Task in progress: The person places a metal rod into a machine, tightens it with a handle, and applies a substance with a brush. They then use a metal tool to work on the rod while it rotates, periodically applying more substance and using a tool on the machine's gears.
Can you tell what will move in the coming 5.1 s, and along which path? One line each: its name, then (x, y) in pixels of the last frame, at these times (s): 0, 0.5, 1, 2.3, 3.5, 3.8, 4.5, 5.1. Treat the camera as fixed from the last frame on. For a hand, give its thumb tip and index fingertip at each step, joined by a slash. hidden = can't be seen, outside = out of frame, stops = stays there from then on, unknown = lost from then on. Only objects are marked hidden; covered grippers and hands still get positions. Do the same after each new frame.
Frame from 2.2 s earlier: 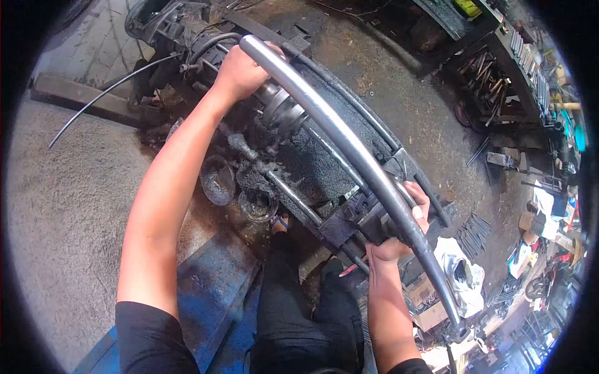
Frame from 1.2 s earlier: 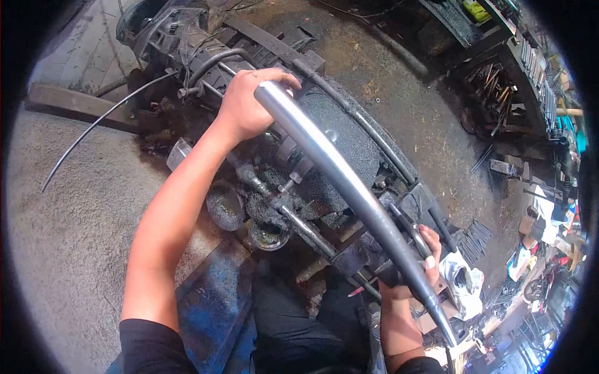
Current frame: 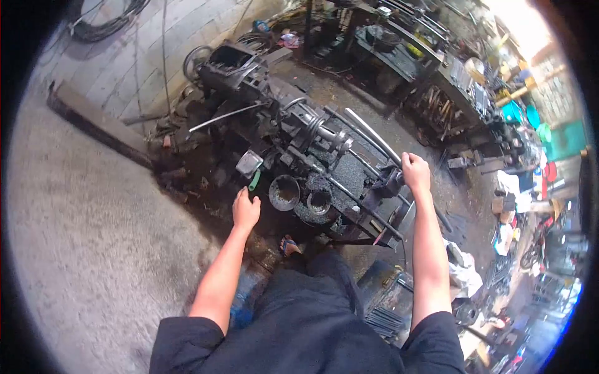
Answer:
left hand: (255, 197)/(247, 187) (271, 193)/(249, 181) (282, 187)/(253, 176) stops

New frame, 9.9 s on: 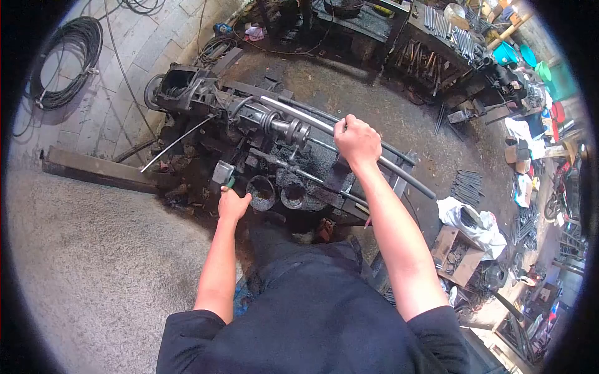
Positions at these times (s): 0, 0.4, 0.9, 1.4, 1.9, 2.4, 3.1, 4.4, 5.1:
left hand: (249, 196)/(220, 188) (249, 195)/(220, 187) (249, 196)/(220, 187) (248, 199)/(220, 188) (247, 206)/(223, 186) (244, 209)/(218, 196) (246, 210)/(218, 195) (241, 207)/(227, 191) (235, 204)/(227, 194)

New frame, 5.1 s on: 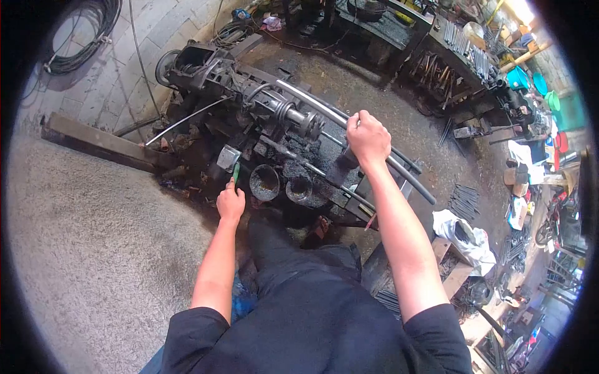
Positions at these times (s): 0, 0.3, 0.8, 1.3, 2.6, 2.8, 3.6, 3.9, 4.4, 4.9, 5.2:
long thick steel handle bar: (362, 133) (358, 130) (350, 126) stops
thin metal rod: (185, 119) (185, 119) (185, 119) (176, 105) (190, 83) (196, 66) (197, 34) (201, 27) (208, 29) (208, 71) (196, 127)
left hand: (239, 191)/(231, 180) (235, 204)/(227, 188) (213, 145)/(203, 140) (167, 115)/(165, 105) (179, 54)/(183, 44) (180, 56)/(185, 45) (181, 50)/(184, 43) (181, 52)/(184, 45) (174, 50)/(177, 45) (173, 49)/(177, 46) (184, 73)/(188, 68)
right hand: (357, 116)/(362, 122) (353, 114)/(359, 119) (270, 142)/(273, 136) (173, 102)/(173, 104) (186, 82)/(187, 87) (192, 67)/(195, 65) (196, 39)/(197, 40) (198, 34)/(199, 36) (211, 33)/(212, 33) (205, 78)/(219, 78) (194, 132)/(206, 129)

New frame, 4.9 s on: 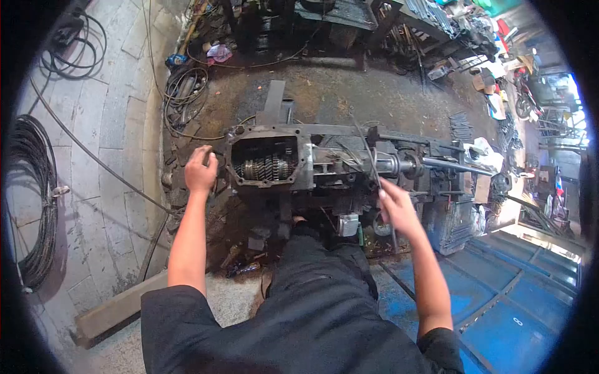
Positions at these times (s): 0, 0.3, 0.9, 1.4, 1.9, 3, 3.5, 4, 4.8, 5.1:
thin metal rod: (379, 184) (383, 237) (382, 230) (378, 237) stops
green switch lever: (360, 236) (360, 236) (360, 236) (360, 236) (360, 235) (380, 240) (383, 241) (386, 238) stops
left hand: (212, 155)/(210, 147) (317, 192)/(321, 184) (366, 226)/(370, 216) (370, 235)/(363, 215) (359, 236)/(360, 233) (386, 249)/(381, 244) (398, 247)/(390, 243) (404, 243)/(396, 238) (401, 236)/(393, 234) (400, 234)/(391, 233)
right hand: (380, 193)/(377, 181) (381, 240)/(377, 229) (376, 219)/(368, 213) (413, 211)/(408, 203) (466, 158)/(465, 154) (462, 174)/(467, 168) (460, 170)/(466, 164) (463, 170)/(463, 163) (467, 174)/(466, 163) (467, 174)/(466, 162)

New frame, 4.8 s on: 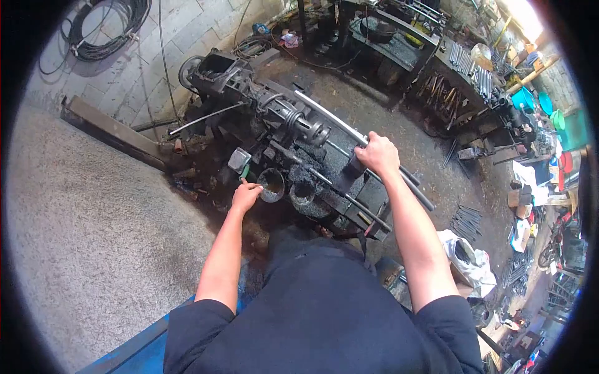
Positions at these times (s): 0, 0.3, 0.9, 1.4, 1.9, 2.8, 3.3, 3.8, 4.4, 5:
left hand: (261, 188)/(260, 186) (263, 188)/(260, 186) (264, 189)/(261, 192) (264, 188)/(259, 197) (262, 190)/(259, 199) (263, 192)/(259, 196) (265, 192)/(260, 195) (261, 193)/(256, 196) stops
right hand: (362, 149)/(372, 142) (362, 150)/(372, 142) (364, 150)/(374, 146) (366, 150)/(375, 146) (365, 152)/(376, 147) (369, 152)/(378, 149) (368, 154)/(377, 149) (370, 154)/(380, 149) (372, 156)/(383, 152) (373, 158)/(384, 153)

